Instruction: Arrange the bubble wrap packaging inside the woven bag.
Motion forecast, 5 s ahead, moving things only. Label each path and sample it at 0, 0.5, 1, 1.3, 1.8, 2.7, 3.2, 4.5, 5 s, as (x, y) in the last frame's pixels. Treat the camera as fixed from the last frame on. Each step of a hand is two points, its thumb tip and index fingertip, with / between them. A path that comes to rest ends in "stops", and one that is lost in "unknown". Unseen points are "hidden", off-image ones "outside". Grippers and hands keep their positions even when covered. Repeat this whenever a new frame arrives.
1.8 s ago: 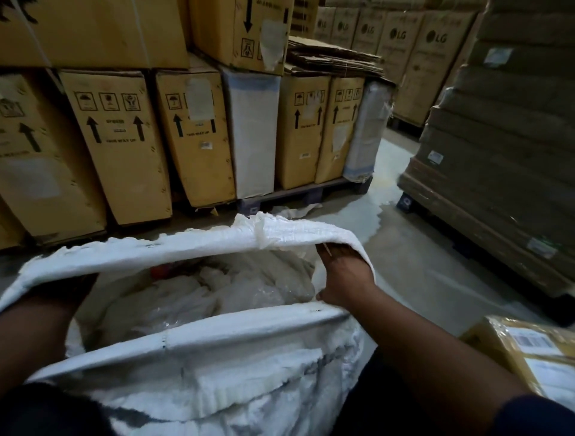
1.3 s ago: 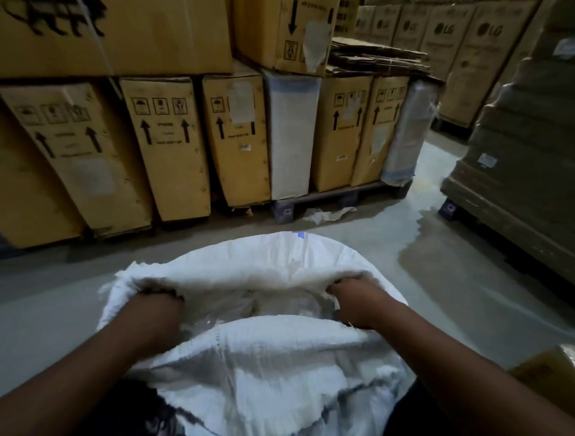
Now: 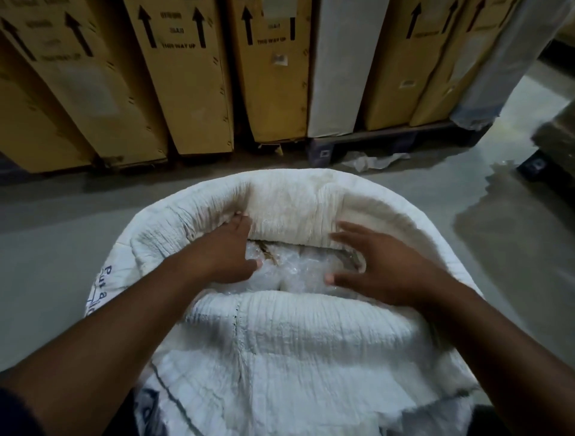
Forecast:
white woven sack: (283, 310) (291, 320) (292, 332) (294, 347) (319, 375) (291, 334) (277, 318) (293, 339) (308, 353)
crumpled clear bubble wrap: (292, 270) (273, 302) (273, 314) (284, 313) (281, 354) (287, 329) (294, 317) (294, 321) (290, 349)
left hand: (261, 260)/(248, 208) (275, 269)/(244, 210) (280, 272)/(246, 211) (300, 333)/(265, 256) outside/(209, 435) (281, 244)/(278, 209) (265, 279)/(256, 217) (226, 397)/(200, 343) outside
right hand: (327, 277)/(328, 228) outside (279, 384)/(257, 337) (355, 414)/(310, 314) outside/(369, 375) (345, 245)/(340, 244) (334, 271)/(356, 195) (369, 411)/(359, 319) unknown

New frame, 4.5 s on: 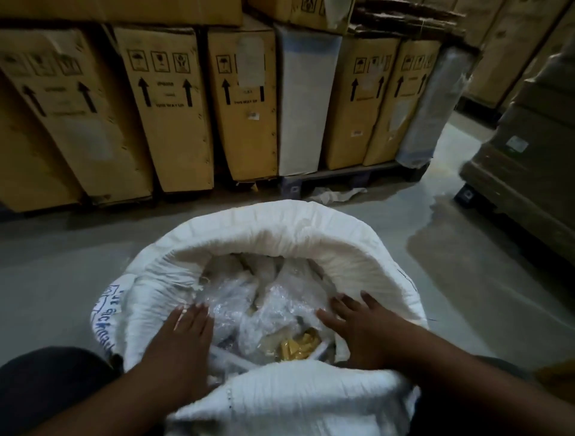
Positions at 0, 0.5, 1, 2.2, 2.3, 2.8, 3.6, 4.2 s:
white woven sack: (265, 324) (281, 350) (274, 367) (268, 310) (266, 310) (270, 322) (272, 313) (264, 314)
crumpled clear bubble wrap: (265, 306) (266, 346) (266, 348) (267, 286) (267, 286) (275, 301) (261, 288) (265, 281)
left hand: (212, 371)/(188, 337) outside (211, 419)/(214, 388) (251, 272)/(230, 218) (269, 285)/(253, 230) (268, 354)/(263, 286) (228, 227)/(234, 236) (239, 260)/(217, 213)

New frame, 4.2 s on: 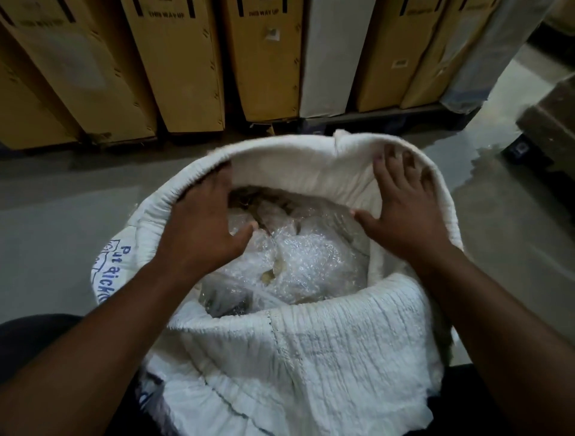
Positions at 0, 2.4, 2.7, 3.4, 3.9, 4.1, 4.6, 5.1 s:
white woven sack: (283, 288) hidden (281, 301) (291, 315) (284, 278) (285, 269) stops
crumpled clear bubble wrap: (287, 256) hidden (295, 326) (297, 335) (287, 289) (288, 268) (290, 280) (286, 273)

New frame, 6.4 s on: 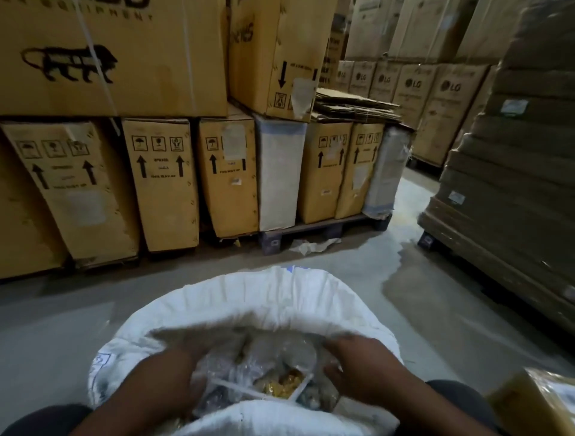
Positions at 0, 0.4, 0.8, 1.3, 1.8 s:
white woven sack: (252, 360) (243, 349) (241, 340) (242, 349) (268, 361)
crumpled clear bubble wrap: (261, 369) (251, 350) (249, 338) (254, 351) (254, 368)
left hand: (198, 385)/(213, 351) (207, 343)/(198, 294) (175, 325)/(183, 285) (186, 354)/(187, 328) (226, 393)/(214, 366)
right hand: (326, 365)/(318, 345) (317, 320)/(315, 275) (323, 314)/(318, 271) (309, 340)/(306, 304) (321, 409)/(313, 346)

